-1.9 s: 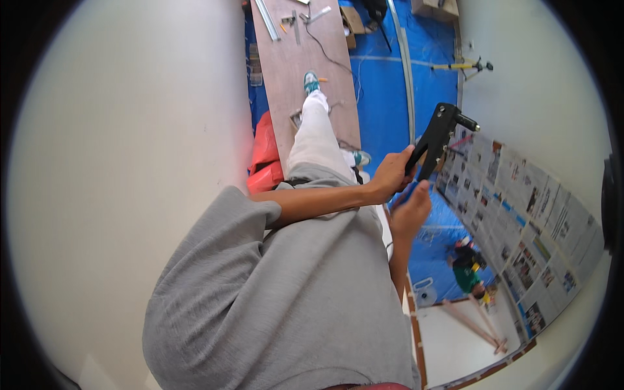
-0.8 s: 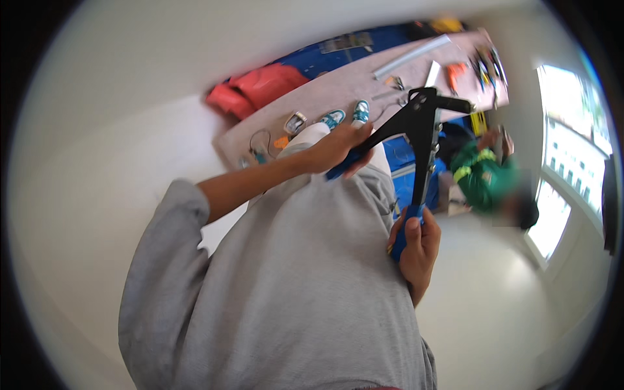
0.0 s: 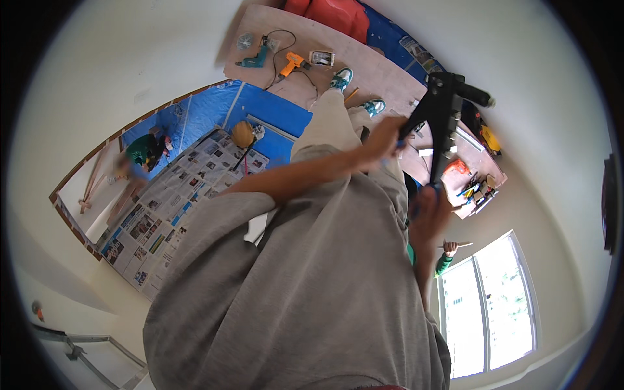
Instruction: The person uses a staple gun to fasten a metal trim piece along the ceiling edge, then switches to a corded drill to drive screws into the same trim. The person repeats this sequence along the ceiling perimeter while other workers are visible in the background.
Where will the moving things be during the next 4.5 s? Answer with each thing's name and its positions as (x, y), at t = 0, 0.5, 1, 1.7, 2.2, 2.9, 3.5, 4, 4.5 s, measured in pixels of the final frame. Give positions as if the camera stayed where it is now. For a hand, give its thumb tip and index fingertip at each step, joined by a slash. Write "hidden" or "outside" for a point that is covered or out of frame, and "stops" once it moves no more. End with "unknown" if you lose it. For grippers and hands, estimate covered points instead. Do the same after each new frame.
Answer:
black hand riveter with blue grips: (439, 114) (390, 81) (368, 83) (372, 86) (374, 80) (361, 73) (369, 74) stops
teal corded Makita drill: (256, 58) (256, 58) (256, 58) (256, 58) (256, 57) (255, 56) (259, 68) (239, 79) hidden
left hand: (403, 118)/(409, 138) (326, 69)/(325, 69) (326, 65)/(324, 65) (330, 65)/(324, 61) (263, 59)/(253, 55) (263, 62)/(257, 55) (261, 82)/(258, 72) (264, 103)/(264, 85) (261, 86)/(279, 49)
right hand: (421, 176)/(420, 174) (385, 114)/(387, 115) (372, 108)/(376, 109) (373, 110)/(376, 112) (381, 105)/(386, 106) (382, 87)/(382, 87) (376, 89)/(381, 75) (358, 104)/(371, 94) (275, 85)/(280, 61)

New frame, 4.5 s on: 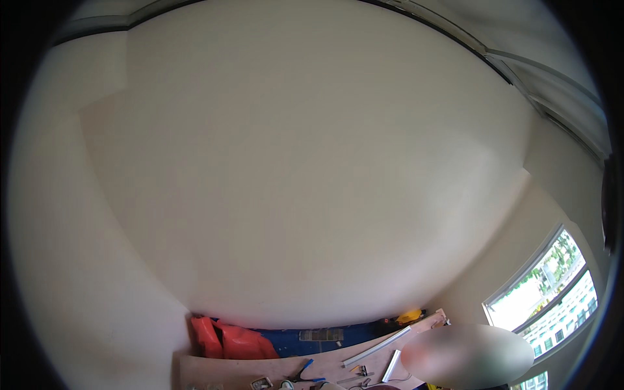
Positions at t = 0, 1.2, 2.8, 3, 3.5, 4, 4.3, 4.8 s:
teal corded Makita drill: hidden (260, 385) (260, 254) (270, 229) (368, 177) (351, 175) (297, 170) (254, 158)
left hand: outside/(239, 379) (225, 369)/(258, 361) outside outside (289, 338)/(288, 343) (222, 343)/(216, 324) (148, 171)/(141, 144) (198, 5)/outside
right hand: outside/(247, 382) outside (277, 283)/(273, 271) (292, 259)/(281, 248) (376, 177)/(362, 160) (352, 220)/(337, 202) (300, 216)/(287, 199) (251, 201)/(236, 185)

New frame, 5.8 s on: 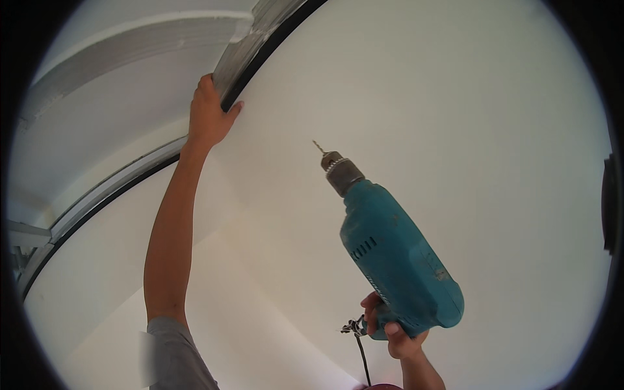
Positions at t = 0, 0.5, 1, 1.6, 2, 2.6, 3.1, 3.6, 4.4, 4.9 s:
teal corded Makita drill: (400, 263) (439, 269) (446, 282) (440, 279) (426, 282) (399, 286) (405, 281) (455, 159) (402, 12) (402, 6)
left hand: (238, 101)/(215, 75) (224, 51)/(215, 21) (236, 52)/(240, 35) (223, 64)/(206, 44) (246, 15)/(205, 5) (226, 18)/(181, 14) (220, 39)/(173, 26) (244, 18)/outside outside outside
right hand: (385, 325)/(382, 282) (411, 330)/(411, 289) (408, 347)/(417, 296) (407, 341)/(420, 292) (406, 342)/(384, 309) (390, 321)/(368, 304) (398, 317)/(379, 298) (431, 239)/(415, 201) (370, 50)/(351, 32) (366, 42)/(347, 20)

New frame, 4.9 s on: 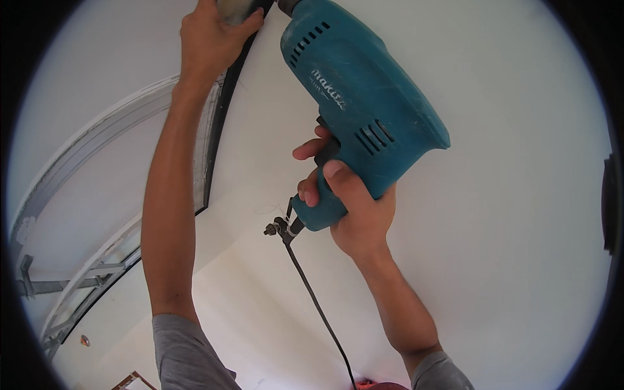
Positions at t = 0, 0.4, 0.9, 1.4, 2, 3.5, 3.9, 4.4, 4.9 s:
teal corded Makita drill: (361, 102) (351, 108) (353, 110) (349, 108) stops
left hand: (255, 16)/(222, 4) (256, 13)/(222, 5) (256, 14)/(221, 5) (258, 13)/(226, 5) (251, 15)/(219, 8) (253, 12)/outside (251, 12)/outside stops
right hand: (326, 165)/(313, 135) (320, 171)/(312, 135) (316, 171)/(313, 147) (315, 169)/(315, 151) (312, 169)/(311, 156) (313, 171)/(312, 158) (309, 169)/(308, 160) (314, 169)/(312, 153) (309, 168)/(306, 148)

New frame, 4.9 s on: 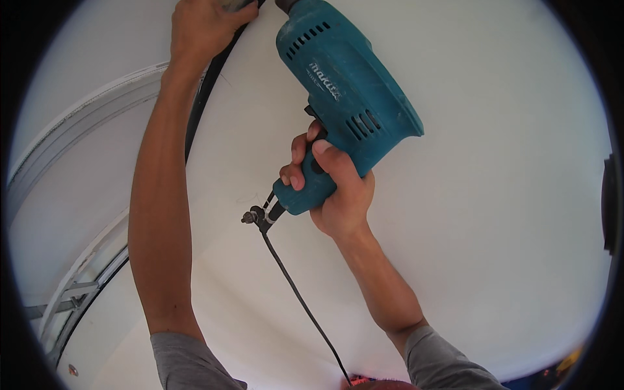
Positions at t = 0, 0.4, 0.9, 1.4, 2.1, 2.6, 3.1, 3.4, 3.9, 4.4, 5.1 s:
teal corded Makita drill: (347, 93) (351, 93) (356, 91) (412, 148) (449, 232) (438, 218) (512, 212) (496, 222) (463, 218) (447, 222) (446, 219)
left hand: (247, 5)/outside (255, 8)/outside (256, 6)/outside (263, 5)/outside (224, 32)/(202, 15) (217, 39)/(173, 26) (221, 4)/(160, 4) (275, 39)/(194, 17) (297, 75)/(215, 45) (284, 84)/(206, 61) (299, 93)/(229, 66)
right hand: (316, 145)/(307, 130) (323, 143)/(320, 125) (335, 141)/(324, 132) (375, 209)/(370, 164) (394, 286)/(416, 241) (389, 280)/(411, 229) (460, 319)/(444, 237) (455, 292)/(436, 251) (427, 271)/(412, 238) (412, 271)/(396, 237) (417, 264)/(404, 246)

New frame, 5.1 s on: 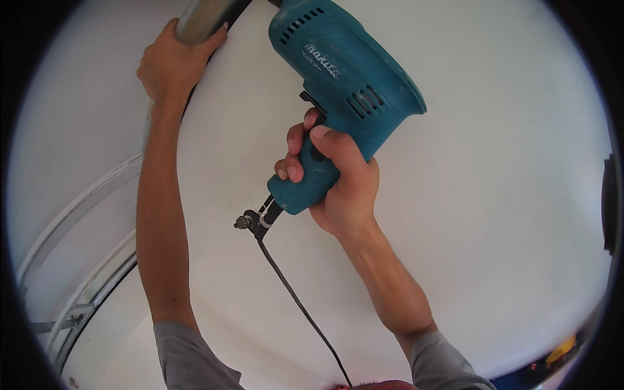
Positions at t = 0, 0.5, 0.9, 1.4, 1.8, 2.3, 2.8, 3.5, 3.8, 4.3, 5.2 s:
teal corded Makita drill: (343, 78) (346, 73) (345, 69) (345, 65) (353, 66) (346, 67) (350, 65) (349, 67) (349, 67) (350, 68) (361, 69)
left hand: (227, 34)/(177, 25) (228, 30)/(177, 22) (227, 26)/(175, 20) (225, 21)/(171, 15) (228, 20)/(175, 13) (227, 21)/(176, 14) (228, 20)/(179, 17) (226, 23)/(181, 24) (227, 24)/(180, 23) (230, 20)/(186, 24) (234, 19)/(189, 16)
right hand: (319, 131)/(307, 121) (320, 126)/(308, 116) (318, 120)/(305, 114) (314, 119)/(306, 109) (316, 118)/(307, 109) (311, 120)/(303, 113) (317, 119)/(307, 113) (318, 120)/(306, 115) (316, 121)/(311, 123) (321, 117)/(310, 112) (333, 120)/(321, 111)

